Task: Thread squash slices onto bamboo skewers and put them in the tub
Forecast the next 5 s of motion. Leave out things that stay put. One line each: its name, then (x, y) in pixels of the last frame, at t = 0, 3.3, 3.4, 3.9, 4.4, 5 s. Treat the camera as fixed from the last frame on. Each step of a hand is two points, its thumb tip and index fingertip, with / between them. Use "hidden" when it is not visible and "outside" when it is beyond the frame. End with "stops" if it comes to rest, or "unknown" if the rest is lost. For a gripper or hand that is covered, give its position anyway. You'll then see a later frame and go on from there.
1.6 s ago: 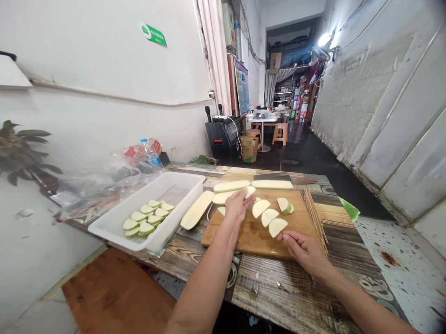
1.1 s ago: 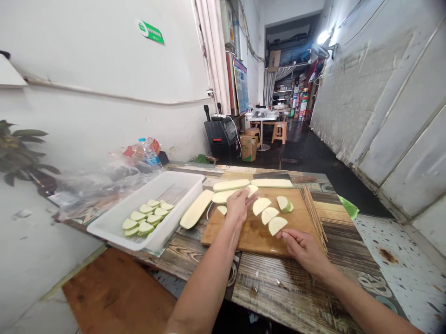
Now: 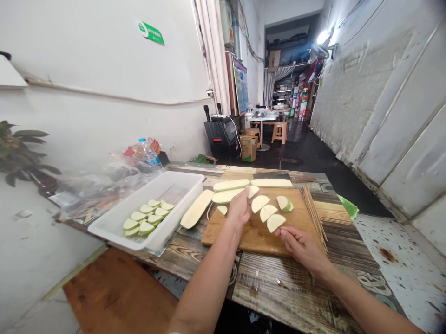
bamboo skewer loaded with squash slices: (268, 212) (155, 221) stops
half-moon squash slice: (253, 191) (169, 209) (169, 209) hidden hidden hidden
right hand: (281, 231)/(277, 238) (212, 179)/(212, 179) (256, 171)/(255, 171) (320, 212)/(324, 220) (316, 213)/(320, 216) (320, 212)/(321, 222)

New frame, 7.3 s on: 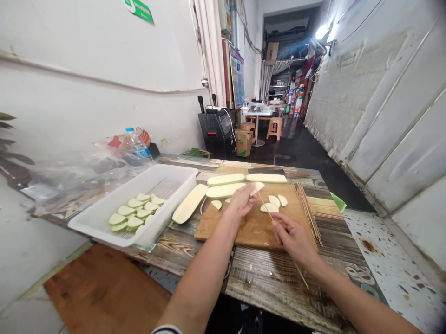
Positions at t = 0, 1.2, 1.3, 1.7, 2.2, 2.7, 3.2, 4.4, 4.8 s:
bamboo skewer: (284, 238) (287, 239) (287, 239) (286, 240) (285, 241) (280, 236) (286, 231) (285, 218) (293, 216)
half-moon squash slice: (257, 187) (255, 189) (255, 189) (259, 191) (257, 190) (260, 192) (260, 192) (278, 192) (282, 195)
left hand: (256, 185)/(257, 186) (255, 186)/(254, 186) (255, 186)/(254, 186) (259, 188)/(258, 188) (255, 186)/(255, 186) (257, 187)/(257, 187) (258, 186)/(259, 187) (278, 189)/(279, 185) (281, 197)/(280, 179)

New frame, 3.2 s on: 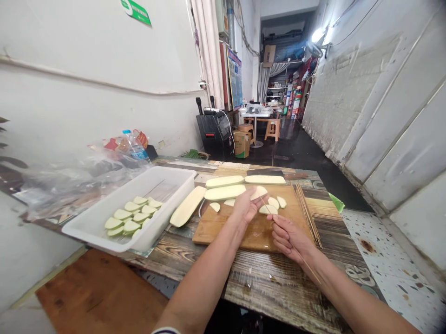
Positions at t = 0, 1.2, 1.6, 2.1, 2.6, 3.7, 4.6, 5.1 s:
bamboo skewer: (285, 233) (284, 219) (292, 217) (295, 210) (306, 207) (282, 226) (283, 228) (283, 231)
half-moon squash slice: (259, 193) (276, 193) (280, 196) (287, 187) (299, 186) (269, 212) stops
half-moon squash slice: (268, 210) (268, 210) (268, 210) (268, 210) (272, 211) (248, 188) (252, 189) (259, 192)
left hand: (256, 188)/(258, 188) (276, 190)/(278, 186) (280, 198)/(278, 180) (274, 192)/(275, 186) (272, 216)/(270, 207) (248, 184)/(252, 185) (253, 184)/(255, 187) (260, 187)/(262, 192)
right hand: (273, 216)/(267, 219) (281, 212)/(275, 210) (291, 210)/(285, 204) (293, 206)/(288, 201) (299, 203)/(296, 205) (278, 226)/(277, 234) (278, 227)/(280, 237) (278, 227)/(280, 237)

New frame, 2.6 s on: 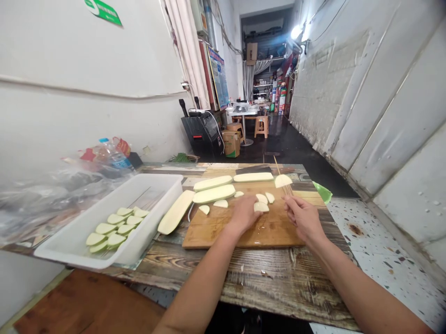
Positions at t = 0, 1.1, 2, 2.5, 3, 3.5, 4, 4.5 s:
bamboo skewer: (291, 200) (269, 222) (270, 223) (271, 226) (269, 226) (266, 224) (267, 218) (273, 217)
half-moon squash slice: (283, 181) (256, 209) (257, 209) (258, 209) (257, 207) (255, 205) (258, 198) (268, 204)
half-moon squash slice: (261, 207) (236, 187) (239, 187) (246, 190) (246, 188) (246, 189) (250, 182) (256, 179)
left hand: (261, 212)/(259, 204) (235, 183)/(240, 184) (240, 183)/(242, 185) (246, 185)/(249, 189) (242, 182)/(245, 184) (241, 184)/(245, 185) (257, 191)/(262, 192) (266, 195)/(270, 195)
right hand: (284, 197)/(282, 199) (265, 222)/(265, 229) (265, 223)/(268, 232) (265, 222)/(268, 232) (265, 222)/(266, 232) (263, 220)/(264, 229) (265, 215)/(263, 221) (269, 211)/(266, 219)

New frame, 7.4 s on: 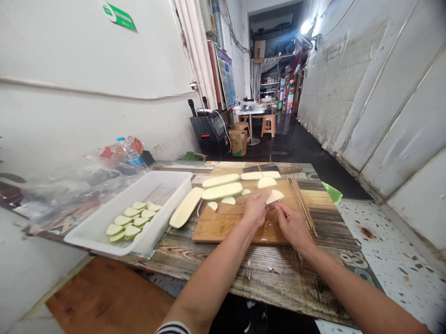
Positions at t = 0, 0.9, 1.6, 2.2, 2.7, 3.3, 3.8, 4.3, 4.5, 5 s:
bamboo skewer: (279, 207) (272, 214) (298, 197) (275, 217) (270, 221) (269, 221) (269, 222) (270, 221) (270, 222) (268, 219)
half-moon squash slice: (275, 197) (267, 203) (292, 186) (269, 208) (265, 214) (264, 215) (265, 215) (265, 214) stops
half-moon squash slice: (266, 183) (259, 190) (287, 174) (262, 197) (256, 204) (256, 204) (256, 205) (257, 204) stops
half-moon squash slice: hidden hidden (269, 199) (242, 184) (236, 182) (237, 182) (238, 183) (243, 185) (245, 186) (246, 182)
left hand: (271, 189)/(274, 191) (256, 183)/(261, 184) (276, 209)/(271, 196) (241, 181)/(240, 180) (234, 180)/(234, 179) (235, 180)/(235, 178) (236, 180)/(236, 180) (242, 182)/(242, 182) (245, 182)/(245, 182) (241, 178)/(244, 179)
right hand: (277, 208)/(270, 207) (272, 214)/(266, 217) (294, 197)/(287, 199) (276, 220)/(269, 220) (271, 226)/(263, 224) (271, 225)/(263, 225) (271, 225)/(265, 229) (270, 225)/(265, 231) (270, 225)/(266, 231) (268, 221)/(263, 225)

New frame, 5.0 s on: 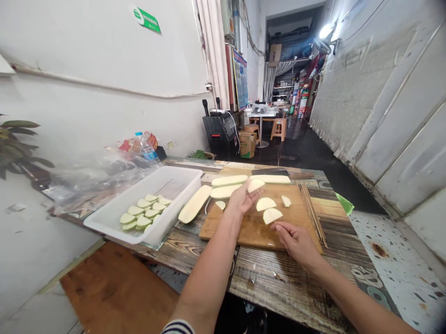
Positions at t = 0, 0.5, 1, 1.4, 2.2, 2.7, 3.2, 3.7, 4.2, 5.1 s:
bamboo skewer: (277, 224) (278, 223) (280, 221) (282, 217) (313, 202) (295, 211) (290, 215) (293, 215) (294, 214) (288, 216)
half-moon squash slice: (272, 215) (274, 215) (274, 212) (277, 207) (310, 192) (291, 203) (287, 206) (289, 206) (290, 205) (285, 207)
half-moon squash slice: (266, 204) (267, 204) (267, 200) (270, 197) (306, 181) (285, 191) (282, 196) (285, 196) (286, 195) (279, 197)
half-moon squash slice: (256, 185) (255, 187) (260, 189) (264, 187) (302, 171) (280, 182) (277, 188) (280, 188) (281, 186) (274, 187)
small squash slice: (286, 200) (286, 200) (286, 200) (286, 200) (286, 206) (263, 184) (255, 186) hidden hidden (247, 190)
left hand: (251, 180)/(254, 181) (252, 182)/(253, 183) (259, 184)/(259, 184) (260, 182)/(262, 184) (288, 212)/(287, 207) (266, 189)/(266, 188) (253, 182)/(255, 181) (256, 187)/(258, 189) (267, 186)/(267, 184) (245, 183)/(242, 180)
right hand: (277, 226)/(271, 230) (280, 226)/(273, 228) (278, 221)/(272, 224) (285, 217)/(278, 216) (311, 204)/(303, 203) (294, 215)/(287, 213) (289, 216)/(284, 218) (291, 214)/(285, 216) (292, 215)/(286, 215) (288, 218)/(282, 219)

